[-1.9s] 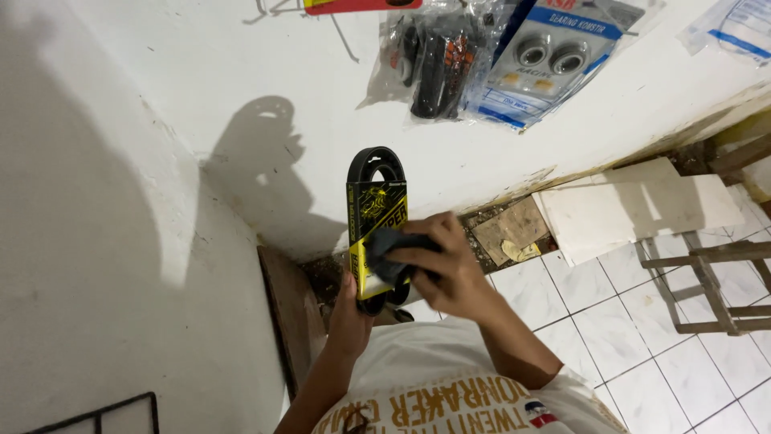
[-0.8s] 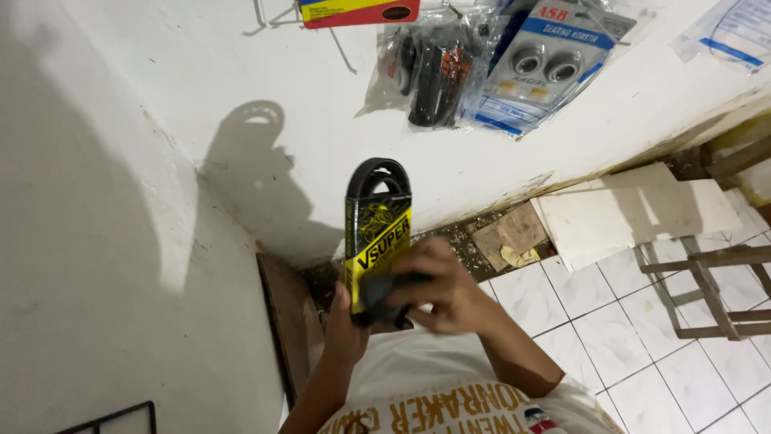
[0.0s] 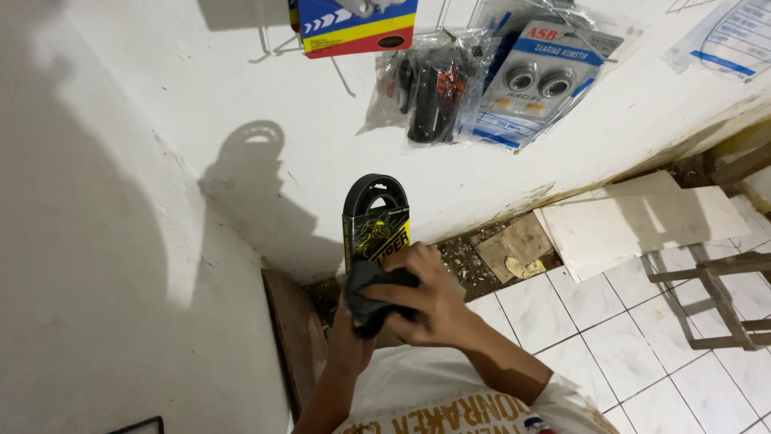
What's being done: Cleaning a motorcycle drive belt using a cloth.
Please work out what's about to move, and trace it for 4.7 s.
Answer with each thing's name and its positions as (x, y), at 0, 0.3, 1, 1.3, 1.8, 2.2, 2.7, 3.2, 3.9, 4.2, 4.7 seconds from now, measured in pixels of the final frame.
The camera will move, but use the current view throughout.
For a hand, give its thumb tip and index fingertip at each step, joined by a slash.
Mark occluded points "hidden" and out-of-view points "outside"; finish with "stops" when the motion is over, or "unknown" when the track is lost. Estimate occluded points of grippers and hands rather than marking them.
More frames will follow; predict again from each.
black drive belt in yellow VSUPER sleeve: (377, 253) (375, 256) (391, 260) (396, 260) (393, 261) (381, 251) (377, 253) (376, 255) (363, 250) (377, 254) (375, 248)
dark grey cloth: (377, 297) (402, 251) (420, 216) (402, 239) (414, 231) (382, 274) (400, 253) (411, 243) (402, 268) (413, 242) (392, 274)
left hand: (344, 295)/(362, 276) (339, 293)/(358, 269) (352, 299)/(372, 278) (359, 300)/(378, 280) (354, 301)/(373, 281) (337, 291)/(364, 271) (332, 290)/(357, 274) (329, 286)/(357, 272) (316, 288)/(341, 269) (332, 282)/(357, 265) (332, 283)/(357, 263)
right hand: (389, 310)/(377, 287) (414, 266)/(406, 232) (415, 252)/(413, 217) (405, 279)/(396, 241) (411, 267)/(405, 227) (383, 305)/(372, 278) (404, 297)/(393, 267) (422, 283)/(403, 257) (424, 281)/(411, 250) (424, 287)/(406, 256) (405, 313)/(387, 293)

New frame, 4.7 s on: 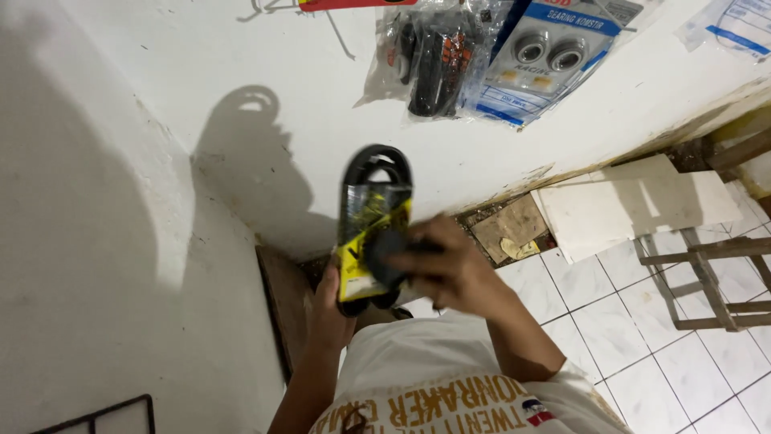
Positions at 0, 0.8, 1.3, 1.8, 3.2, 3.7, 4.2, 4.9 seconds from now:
black drive belt in yellow VSUPER sleeve: (373, 231) (392, 245) (392, 242) (384, 236) (366, 230) (371, 230) (373, 230) (357, 229)
dark grey cloth: (393, 258) (420, 199) (407, 213) (374, 286) (384, 275) (392, 265) (391, 267) (391, 273)
left hand: (330, 266)/(355, 246) (356, 280)/(373, 259) (354, 275)/(369, 256) (341, 273)/(368, 260) (329, 273)/(352, 249) (331, 272)/(359, 254) (359, 279)/(367, 260) (319, 269)/(346, 251)
right hand: (405, 298)/(387, 277) (426, 228)/(421, 191) (411, 259)/(392, 224) (387, 322)/(368, 305) (400, 313)/(381, 296) (408, 304)/(386, 287) (409, 300)/(386, 289) (414, 283)/(392, 261)

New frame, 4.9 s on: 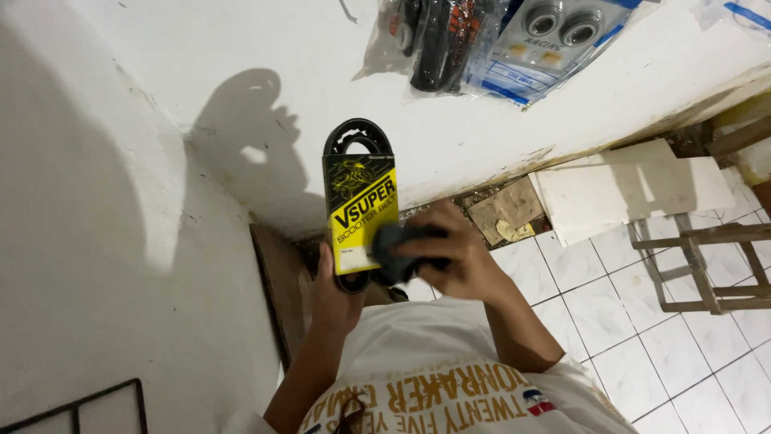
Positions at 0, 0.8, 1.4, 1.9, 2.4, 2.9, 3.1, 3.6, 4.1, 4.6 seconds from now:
black drive belt in yellow VSUPER sleeve: (361, 206) (358, 208) (366, 209) (389, 220) (389, 221) (387, 218) (383, 217) (388, 219) (398, 225) (382, 216)
dark grey cloth: (399, 252) (398, 256) (399, 279) (378, 295) (384, 288) (382, 276) (422, 196) (424, 198) (422, 211) (391, 252)
left hand: (322, 247)/(349, 229) (322, 250)/(346, 231) (322, 250)/(352, 232) (342, 252)/(366, 230) (338, 252)/(365, 230) (336, 251)/(367, 235) (333, 255)/(361, 238) (339, 255)/(369, 242) (345, 259)/(381, 249) (329, 251)/(363, 236)
right hand: (423, 263)/(401, 240) (418, 269)/(401, 243) (427, 301)/(395, 290) (395, 312)/(379, 296) (399, 303)/(379, 285) (405, 297)/(384, 282) (435, 228)/(422, 191) (435, 224)/(424, 189) (436, 231)/(424, 196) (399, 269)/(388, 240)

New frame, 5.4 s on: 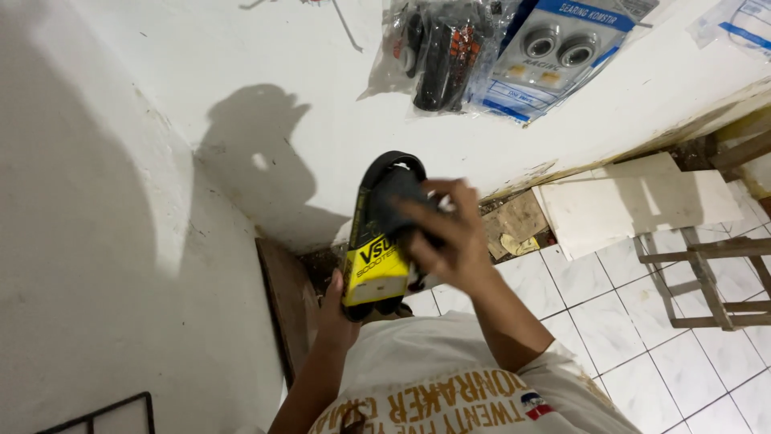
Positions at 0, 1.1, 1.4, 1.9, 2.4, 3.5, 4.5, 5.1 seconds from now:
black drive belt in yellow VSUPER sleeve: (382, 237) (380, 234) (380, 236) (399, 252) (414, 269) (387, 243) (406, 268) (394, 258)
dark grey cloth: (402, 204) (397, 250) (431, 197) (469, 205) (469, 208) (439, 219) (439, 208) (474, 206)
left hand: (335, 275)/(361, 263) (392, 293)/(370, 238) (383, 290)/(373, 245) (381, 308)/(394, 268) (379, 326)/(402, 288) (370, 301)/(374, 256) (371, 327)/(388, 280) (365, 312)/(384, 269)
right hand: (407, 248)/(393, 218) (416, 270)/(405, 237) (434, 234)/(427, 197) (491, 217)/(468, 184) (484, 188)/(455, 174) (453, 245)/(436, 207) (449, 197)/(431, 202) (494, 208)/(469, 191)

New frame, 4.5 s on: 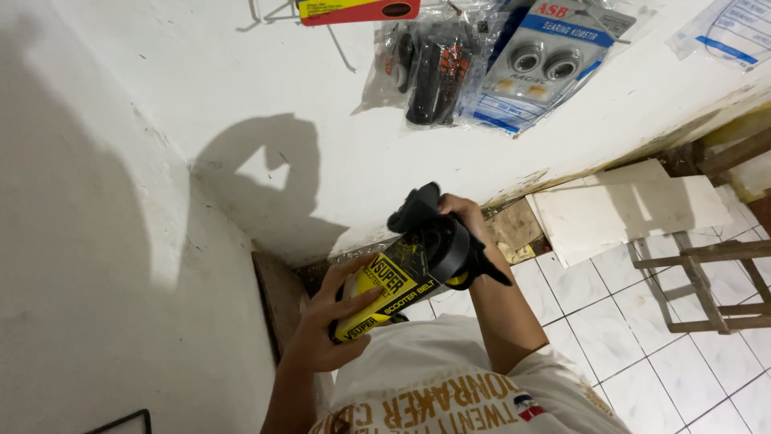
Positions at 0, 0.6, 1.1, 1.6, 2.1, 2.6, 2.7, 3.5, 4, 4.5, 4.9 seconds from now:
black drive belt in yellow VSUPER sleeve: (399, 278) (387, 268) (370, 244) (375, 252) (379, 248) (377, 254) (376, 251) (366, 270) (359, 275) (369, 277) (363, 283)
dark grey cloth: (432, 218) (464, 217) (382, 262) (420, 202) (423, 194) (402, 231) (426, 197) (403, 241) (396, 256) (401, 251) (377, 266)
left hand: (364, 337)/(381, 290) (358, 322)/(377, 279) (366, 297)/(353, 256) (364, 289)/(357, 260) (367, 288)/(359, 260) (358, 290)/(352, 270) (365, 290)/(352, 270) (354, 291)/(355, 275) (356, 298)/(354, 275) (352, 297)/(349, 282) (360, 294)/(347, 276)
right hand: (442, 208)/(424, 213) (484, 219)/(459, 202) (392, 290)/(376, 256) (426, 217)/(421, 184) (426, 215)/(418, 190) (410, 247)/(404, 226) (429, 211)/(425, 187) (413, 251)/(398, 224) (402, 272)/(388, 241) (404, 247)/(387, 240) (393, 285)/(378, 253)

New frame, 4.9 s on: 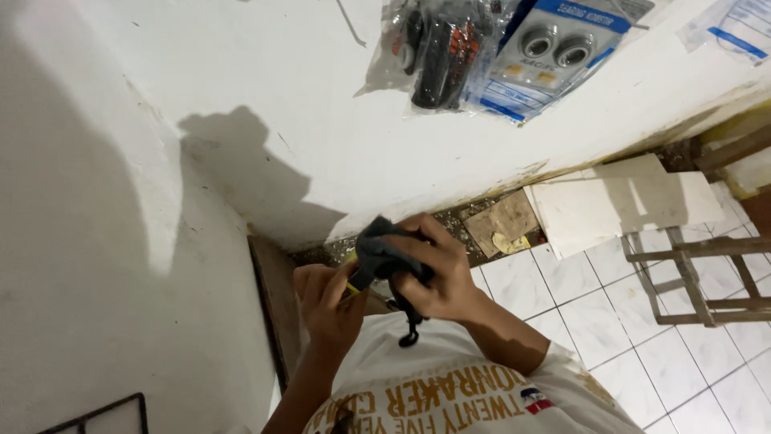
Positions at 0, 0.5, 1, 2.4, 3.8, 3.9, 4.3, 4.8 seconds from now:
black drive belt in yellow VSUPER sleeve: (369, 269) (369, 264) (356, 268) (385, 249) (372, 235) (370, 237) (383, 256) (395, 288)
dark grey cloth: (387, 251) (408, 235) (386, 236) (441, 219) (381, 288) (400, 270) (443, 228) (431, 225)
left hand: (365, 279)/(353, 261) (361, 281)/(350, 270) (309, 253)/(320, 245) (389, 297)/(371, 245) (370, 283)/(356, 234) (373, 287)/(362, 236) (389, 308)/(373, 254) (397, 338)/(393, 281)
right hand: (403, 271)/(387, 238) (418, 226)/(403, 222) (380, 250)/(378, 223) (459, 240)/(436, 208) (384, 300)/(376, 286) (394, 304)/(392, 273) (466, 233)/(435, 211) (446, 235)/(423, 221)

